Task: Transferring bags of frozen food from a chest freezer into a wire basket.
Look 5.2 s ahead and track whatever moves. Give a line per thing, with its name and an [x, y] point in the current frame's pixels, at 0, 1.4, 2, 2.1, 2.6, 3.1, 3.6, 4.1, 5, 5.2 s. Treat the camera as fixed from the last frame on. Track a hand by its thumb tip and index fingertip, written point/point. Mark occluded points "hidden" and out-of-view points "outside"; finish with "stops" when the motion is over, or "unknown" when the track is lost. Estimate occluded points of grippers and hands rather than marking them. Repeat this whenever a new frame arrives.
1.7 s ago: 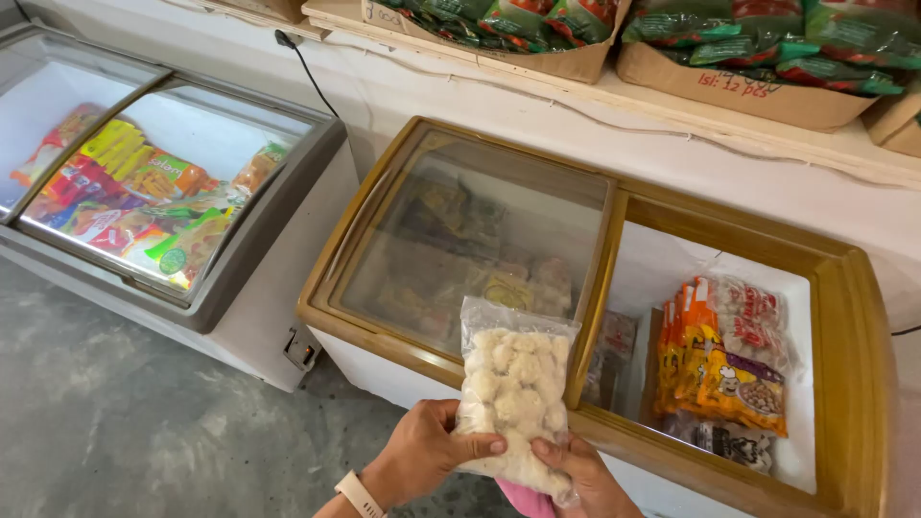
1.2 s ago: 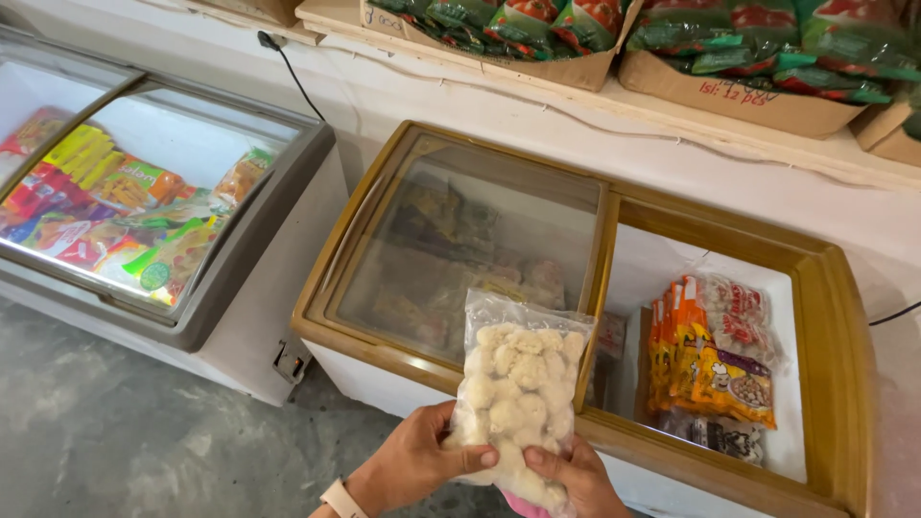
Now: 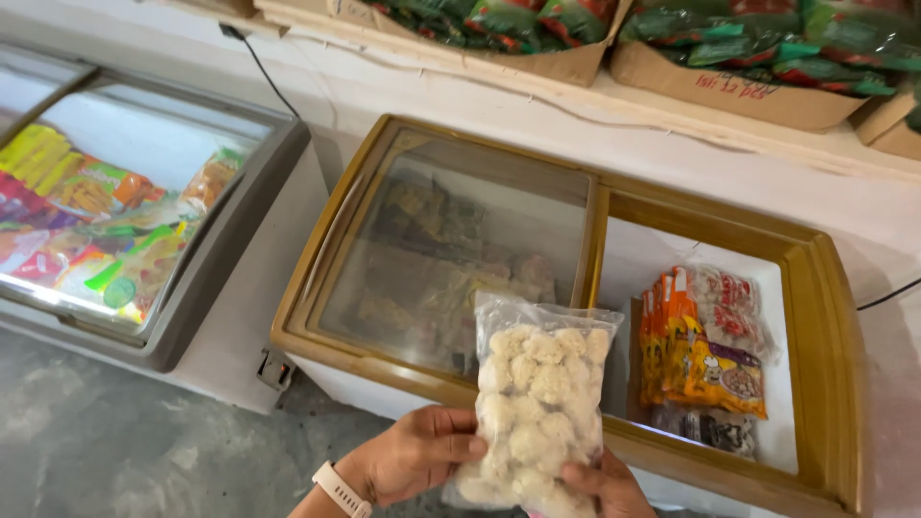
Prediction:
clear bag of pale frozen meatballs: [541, 406] [718, 404] [735, 420] [736, 424] [740, 429] [742, 427] [740, 437] [735, 435] [725, 430] [743, 428]
pink cloth: hidden hidden hidden hidden [748, 517] outside hidden hidden hidden hidden
left hand: [481, 440]/[511, 428] [732, 440]/[702, 407] [767, 456]/[737, 410] [767, 456]/[745, 411] [777, 463]/[742, 408] [778, 452]/[739, 418] [793, 458]/[747, 423] [751, 455]/[730, 433] [761, 468]/[735, 433] [761, 436]/[729, 414]
right hand: [567, 467]/[546, 414] [717, 450]/[700, 406] [707, 460]/[693, 422] [711, 460]/[699, 420] [720, 462]/[702, 418] [777, 460]/[725, 426] [762, 466]/[718, 434] [772, 472]/[725, 437] [740, 475]/[718, 429] [790, 477]/[736, 426]

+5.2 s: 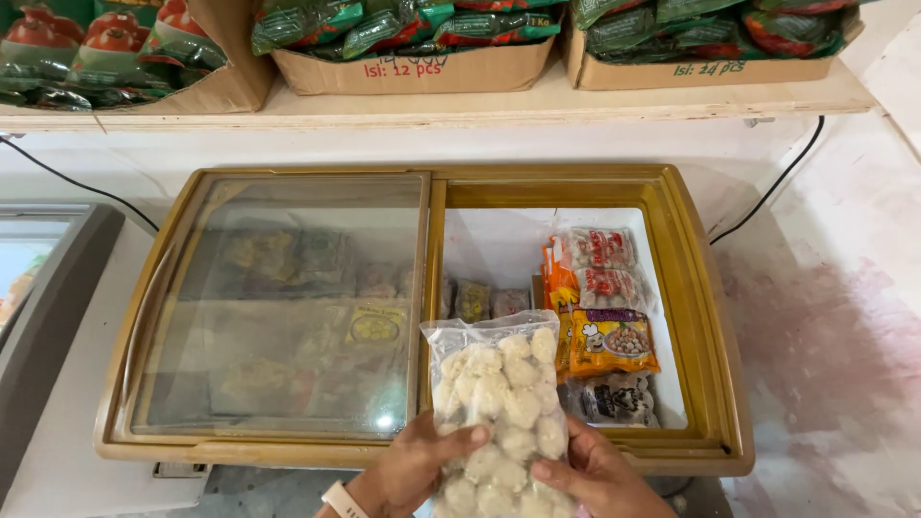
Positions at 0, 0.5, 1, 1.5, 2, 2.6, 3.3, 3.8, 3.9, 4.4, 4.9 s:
clear bag of pale frozen meatballs: [498, 420] [502, 430] [470, 394] [432, 316] [480, 252] [468, 269] [508, 226] [534, 290] [533, 306] [513, 353] [500, 336]
pink cloth: hidden hidden [461, 397] [455, 388] [491, 314] [532, 229] hidden hidden hidden hidden hidden
left hand: [480, 435]/[490, 407] [487, 415]/[501, 417] [476, 402]/[489, 390] [432, 316]/[441, 328] [502, 282]/[500, 266] [521, 288]/[532, 276] [496, 226]/[532, 249] [530, 329]/[518, 339] [529, 331]/[522, 351] [507, 368]/[496, 371] [497, 356]/[472, 353]
right hand: [541, 463]/[518, 411] [540, 411]/[514, 410] [457, 397]/[462, 355] [485, 402]/[478, 392] unknown

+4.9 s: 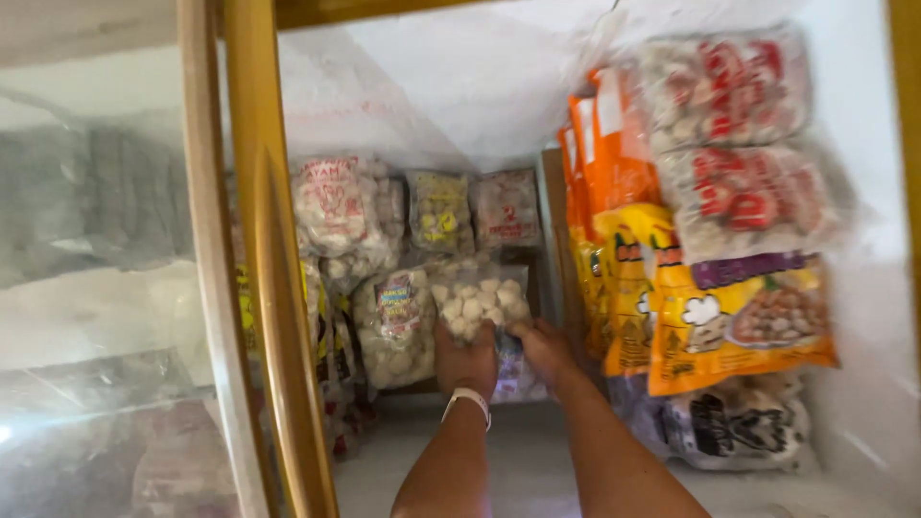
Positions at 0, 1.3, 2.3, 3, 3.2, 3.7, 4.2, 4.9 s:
clear bag of pale frozen meatballs: [489, 324] [399, 295] [365, 333] [365, 333] hidden hidden hidden hidden
pink cloth: hidden [444, 399] [505, 372] [601, 455] outside outside outside outside
left hand: [487, 324]/[443, 314] [434, 295]/[429, 258] [474, 315]/[471, 312] outside outside outside outside outside
right hand: [512, 328]/[514, 333] [433, 347]/[432, 350] [503, 377]/[511, 371] [637, 459]/[627, 432] outside/[487, 488] outside outside outside

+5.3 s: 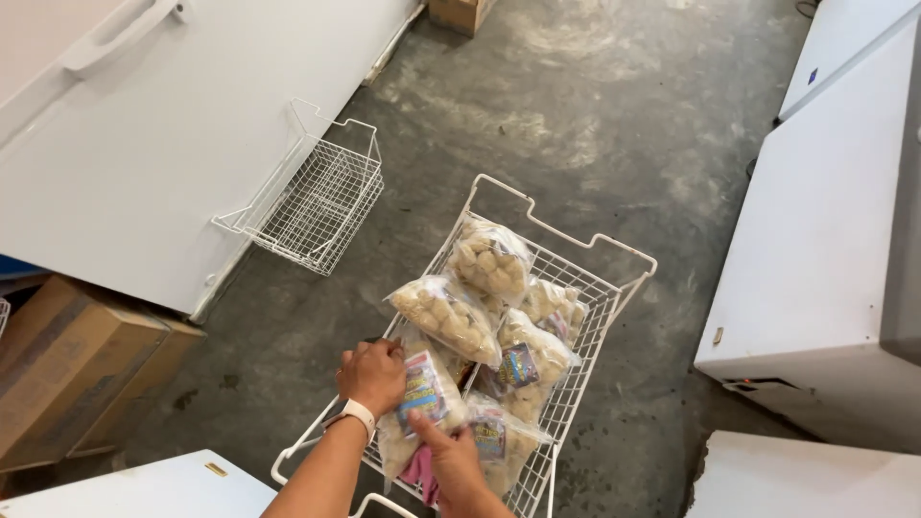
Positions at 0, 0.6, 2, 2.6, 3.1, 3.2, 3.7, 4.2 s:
clear bag of pale frozen meatballs: [420, 401] [515, 415] [648, 463] [706, 491] outside outside outside outside
pink cloth: [422, 469] [564, 479] [720, 470] outside outside outside outside outside
left hand: [397, 350]/[394, 348] [505, 380]/[511, 370] [601, 416]/[612, 404] [661, 417]/[647, 413] [712, 468]/[703, 461] [733, 486]/[730, 480] outside outside
right hand: [413, 411]/[425, 408] [541, 412]/[517, 398] [657, 449]/[660, 415] [781, 461]/[718, 449] outside outside outside outside

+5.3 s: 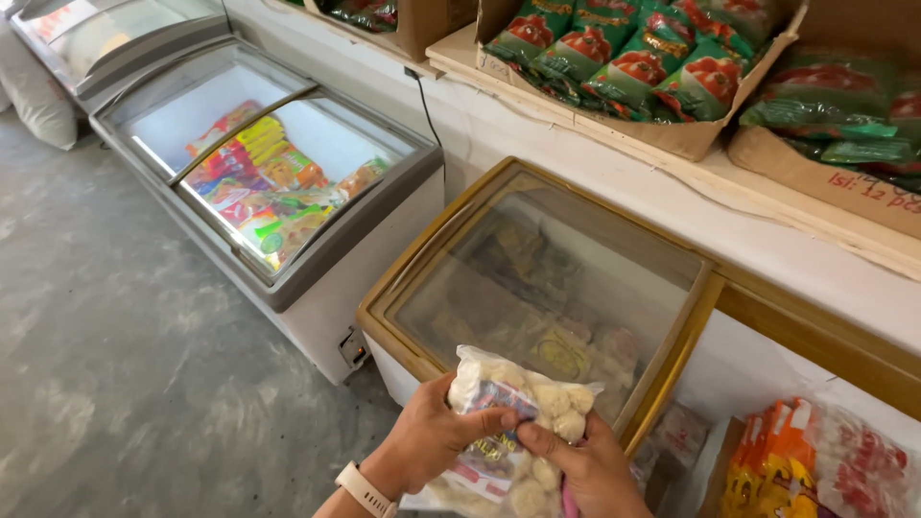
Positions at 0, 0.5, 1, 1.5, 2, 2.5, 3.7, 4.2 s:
clear bag of pale frozen meatballs: [504, 439] [492, 429] [516, 431] [549, 418] [595, 406] [636, 429] [611, 474] [616, 429]
pink cloth: [570, 498] [560, 503] [568, 490] outside [592, 517] outside outside outside
left hand: [514, 417]/[505, 398] [479, 370]/[499, 392] [513, 416]/[519, 391] [538, 465]/[586, 438] [578, 454]/[579, 444] [640, 481]/[630, 439] [579, 420]/[586, 442] [621, 440]/[583, 429]
right hand: [531, 427]/[531, 396] [522, 432]/[504, 403] [583, 424]/[556, 432] [593, 438]/[566, 424] [612, 465]/[611, 428] [689, 480]/[653, 443] [693, 463]/[654, 439] [629, 471]/[611, 433]

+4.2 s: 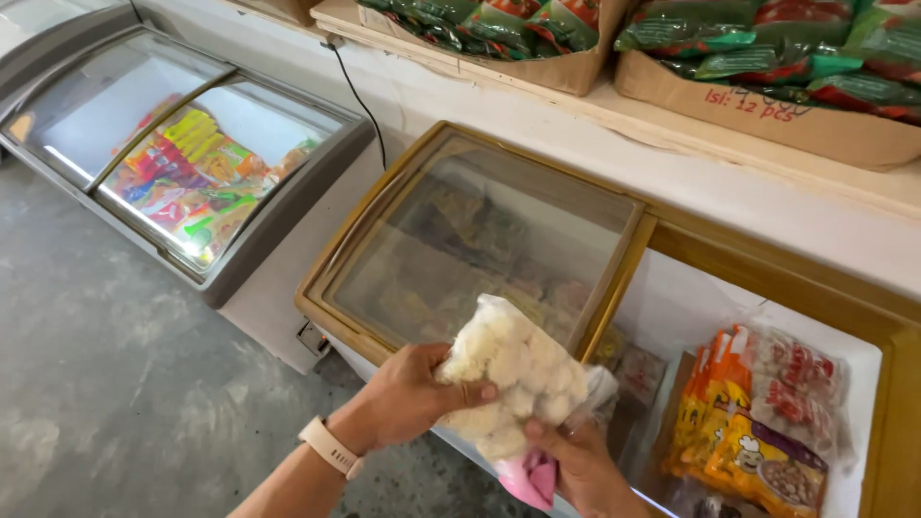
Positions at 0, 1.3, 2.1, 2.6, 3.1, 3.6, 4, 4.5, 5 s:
clear bag of pale frozen meatballs: [514, 381] [545, 408] [524, 441] [529, 450] [555, 391] [537, 386] [541, 389] [499, 403] [526, 397]
pink cloth: [530, 478] [584, 493] [586, 436] [588, 433] [575, 481] [542, 484] [556, 492] [533, 385] [486, 400]
left hand: [494, 389]/[473, 385] [515, 396]/[518, 371] [519, 451]/[525, 388] [520, 459]/[523, 398] [495, 427]/[536, 391] [505, 431]/[517, 396] [505, 440]/[517, 391] [493, 411]/[501, 400] [497, 371]/[530, 389]
right hand: [534, 421]/[525, 389] [633, 409]/[574, 367] [533, 456]/[532, 416] [553, 448]/[539, 402] [604, 412]/[567, 393] [557, 432]/[558, 385] [566, 441]/[565, 385] [527, 415]/[543, 360] [486, 439]/[475, 410]

